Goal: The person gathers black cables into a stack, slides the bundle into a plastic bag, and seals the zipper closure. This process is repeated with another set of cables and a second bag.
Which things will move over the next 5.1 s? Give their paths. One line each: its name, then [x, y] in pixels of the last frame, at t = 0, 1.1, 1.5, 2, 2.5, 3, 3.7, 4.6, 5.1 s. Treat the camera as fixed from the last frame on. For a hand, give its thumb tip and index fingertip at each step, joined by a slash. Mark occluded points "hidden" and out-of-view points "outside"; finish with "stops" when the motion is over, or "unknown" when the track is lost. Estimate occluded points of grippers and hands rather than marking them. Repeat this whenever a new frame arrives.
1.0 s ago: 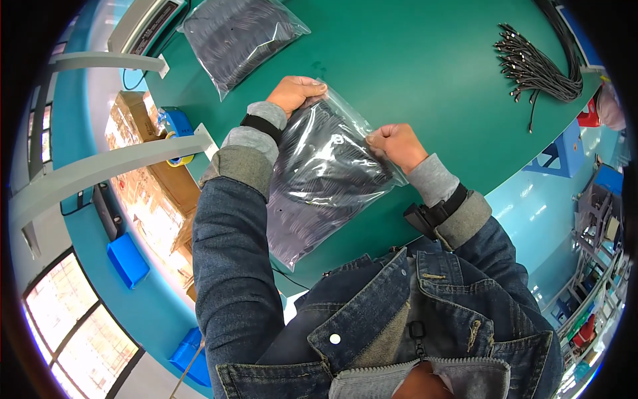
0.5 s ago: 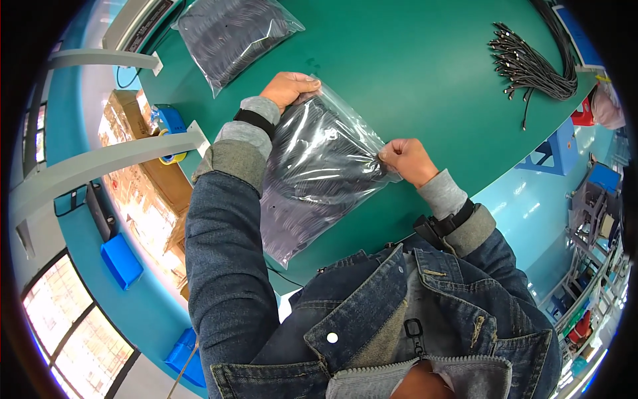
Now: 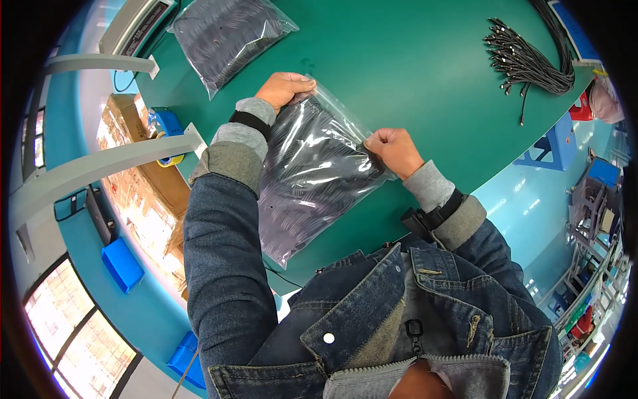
clear zip bag of black cables: [312, 170] [311, 168] [314, 169] [314, 170] [315, 169] [317, 173] [303, 169] [329, 180] [242, 34]
left hand: [314, 84]/[313, 87] [309, 81]/[310, 85] [307, 78]/[308, 82] [312, 80]/[313, 83] [311, 79]/[312, 83] [313, 80]/[313, 84] [255, 130]/[238, 112] [305, 208]/[307, 194] [192, 46]/[205, 45]
right hand: [366, 144]/[369, 151] [318, 94]/[323, 99] [347, 124]/[354, 128] [336, 109]/[343, 117] [354, 132]/[364, 135] [384, 168]/[390, 170] [411, 174]/[405, 183] [349, 155]/[348, 131] outside

